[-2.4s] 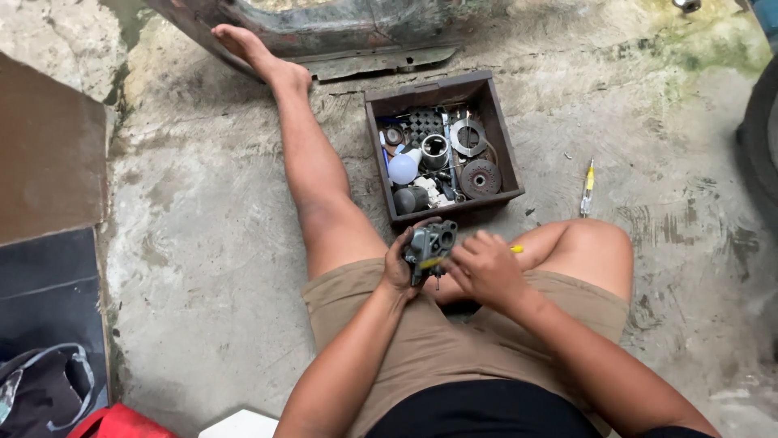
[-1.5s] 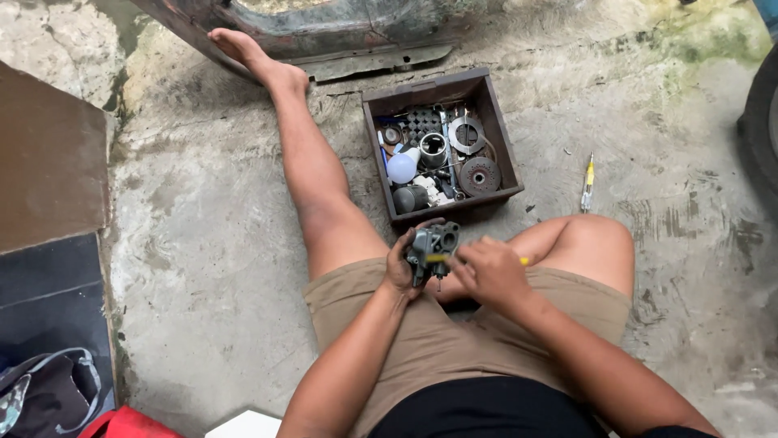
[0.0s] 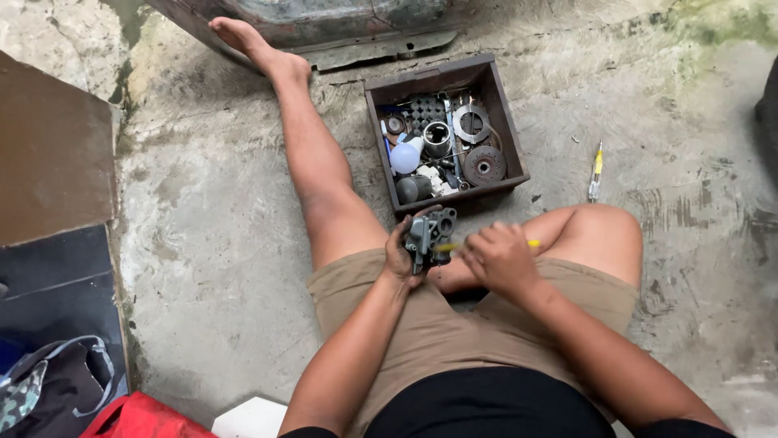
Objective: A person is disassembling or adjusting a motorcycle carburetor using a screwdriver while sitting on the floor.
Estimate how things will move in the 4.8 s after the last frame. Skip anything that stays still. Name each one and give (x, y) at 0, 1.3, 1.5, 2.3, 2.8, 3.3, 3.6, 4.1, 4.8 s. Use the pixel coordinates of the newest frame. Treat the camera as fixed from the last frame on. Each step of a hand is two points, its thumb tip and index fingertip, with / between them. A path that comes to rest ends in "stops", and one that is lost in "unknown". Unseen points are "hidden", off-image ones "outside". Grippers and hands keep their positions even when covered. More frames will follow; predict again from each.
yellow-handled brush: (457, 247) (475, 212) (455, 245) (443, 259) (457, 240) (463, 229) (463, 236) (465, 222) (448, 238)
left hand: (217, 28)/(215, 21) (221, 28)/(215, 21) (218, 28)/(213, 20) (217, 26)/(214, 20) (216, 28)/(213, 23) (217, 34)/(212, 28) (226, 36)/(218, 30) (414, 220)/(422, 201) (407, 216)/(416, 200)
right hand: (463, 242)/(478, 244) (475, 221)/(488, 230) (457, 247)/(470, 251) (453, 254)/(466, 255) (463, 237)/(476, 243) (465, 234)/(477, 237) (465, 237)/(478, 239) (466, 235)/(476, 232) (450, 239)/(462, 238)

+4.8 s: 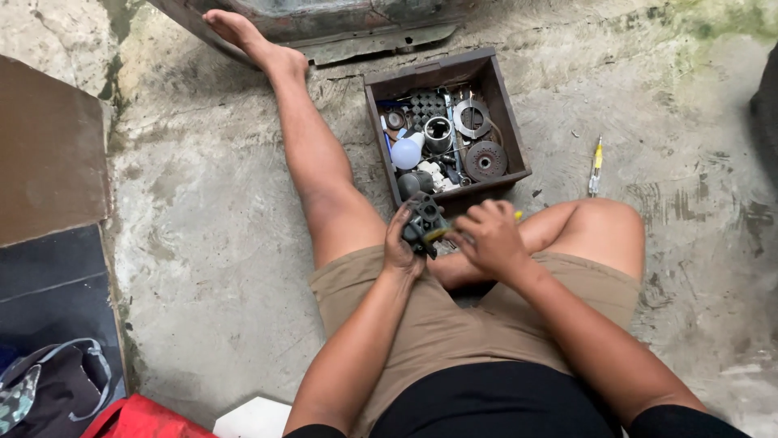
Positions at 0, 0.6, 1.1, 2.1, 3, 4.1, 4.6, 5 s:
yellow-handled brush: (447, 231) (457, 219) (444, 237) (448, 221) (453, 205) (452, 210) (440, 231) (450, 214)
right hand: (449, 233)/(461, 232) (458, 229)/(471, 227) (450, 238)/(465, 237) (454, 218)/(470, 216) (453, 212)/(469, 213) (453, 221)/(468, 218) (442, 226)/(461, 224) (452, 216)/(469, 215)

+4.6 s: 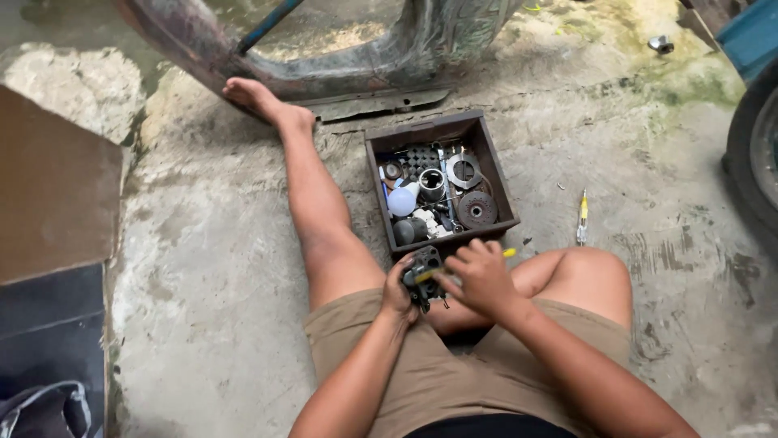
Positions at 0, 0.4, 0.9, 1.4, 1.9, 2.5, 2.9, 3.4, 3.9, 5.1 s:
yellow-handled brush: (435, 273) (445, 257) (445, 251) (449, 253) (447, 262) (450, 262) (441, 284) (447, 261) (445, 265) (448, 289)
right hand: (436, 267)/(455, 267) (447, 258)/(462, 259) (445, 255)/(461, 254) (449, 266)/(463, 263) (448, 271)/(462, 269) (451, 268)/(466, 267) (446, 280)/(462, 277) (450, 264)/(465, 261) (447, 274)/(460, 270) (454, 286)/(467, 282)

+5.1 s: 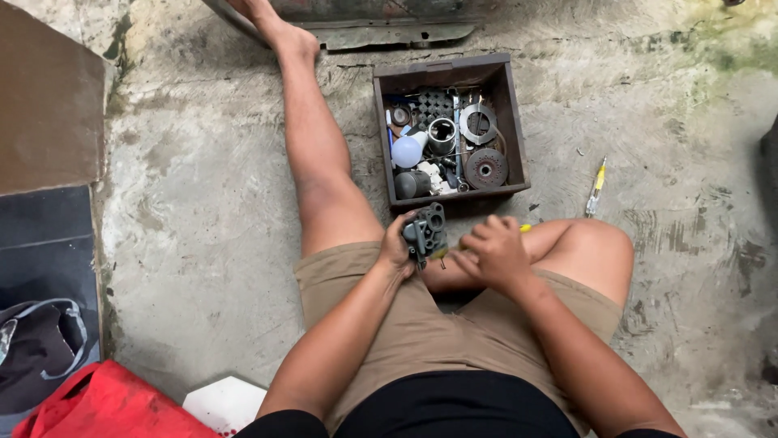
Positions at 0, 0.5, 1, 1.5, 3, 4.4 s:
yellow-handled brush: (449, 251) (455, 250) (455, 242) (459, 247) (460, 235) (451, 249)
left hand: (411, 208)/(422, 215) (412, 204)/(428, 213) (417, 211)/(428, 224) (425, 210)/(434, 226) (433, 215)/(440, 214) (416, 207)/(427, 202)
right hand: (456, 248)/(469, 245) (458, 246)/(474, 243) (454, 246)/(471, 238) (457, 251)/(476, 246) (463, 233)/(482, 232) (454, 247)/(472, 251)

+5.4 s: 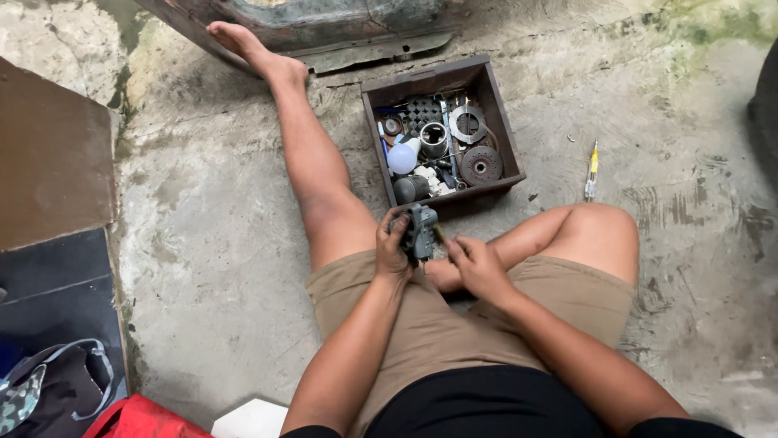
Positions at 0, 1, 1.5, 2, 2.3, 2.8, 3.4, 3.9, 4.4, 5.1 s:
yellow-handled brush: (444, 240) (439, 240) (435, 250) (434, 244) (432, 252) (431, 250) (438, 235) (438, 240) (442, 232) (441, 239)
left hand: (406, 212)/(409, 209) (400, 213)/(405, 209) (370, 217)/(403, 204) (393, 213)/(418, 213) (399, 216)/(410, 216) (395, 219)/(406, 215) (392, 222)/(404, 216) (389, 221)/(403, 214) (392, 219)/(407, 214) (395, 219)/(409, 214)
right hand: (449, 242)/(452, 263) (442, 247)/(449, 270) (438, 253)/(449, 268) (440, 251)/(446, 267) (438, 253)/(447, 264) (440, 251)/(453, 266) (439, 252)/(449, 259) (441, 246)/(452, 259) (447, 240)/(457, 253) (443, 249)/(454, 260)

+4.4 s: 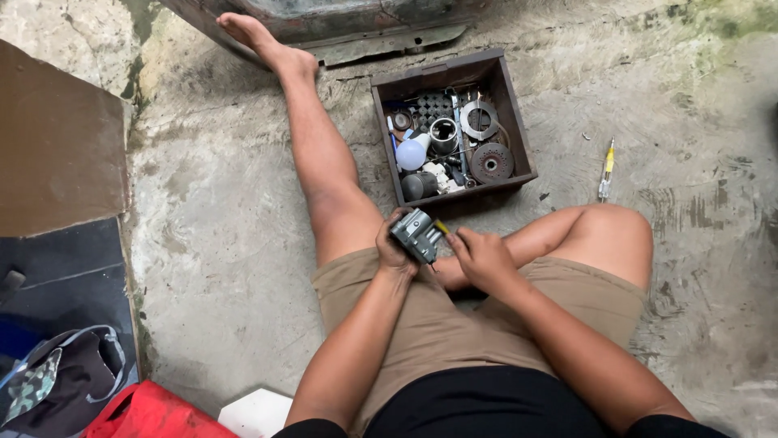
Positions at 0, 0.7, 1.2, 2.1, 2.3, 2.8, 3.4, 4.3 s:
yellow-handled brush: (445, 231) (444, 238) (443, 233) (439, 241) (435, 245) (440, 233) (432, 249) (439, 237)
right hand: (450, 239)/(460, 252) (445, 248)/(456, 260) (446, 245)/(454, 254) (443, 248)/(457, 261) (441, 249)/(455, 262) (444, 243)/(455, 261) (438, 250)/(450, 266) (442, 246)/(454, 259)

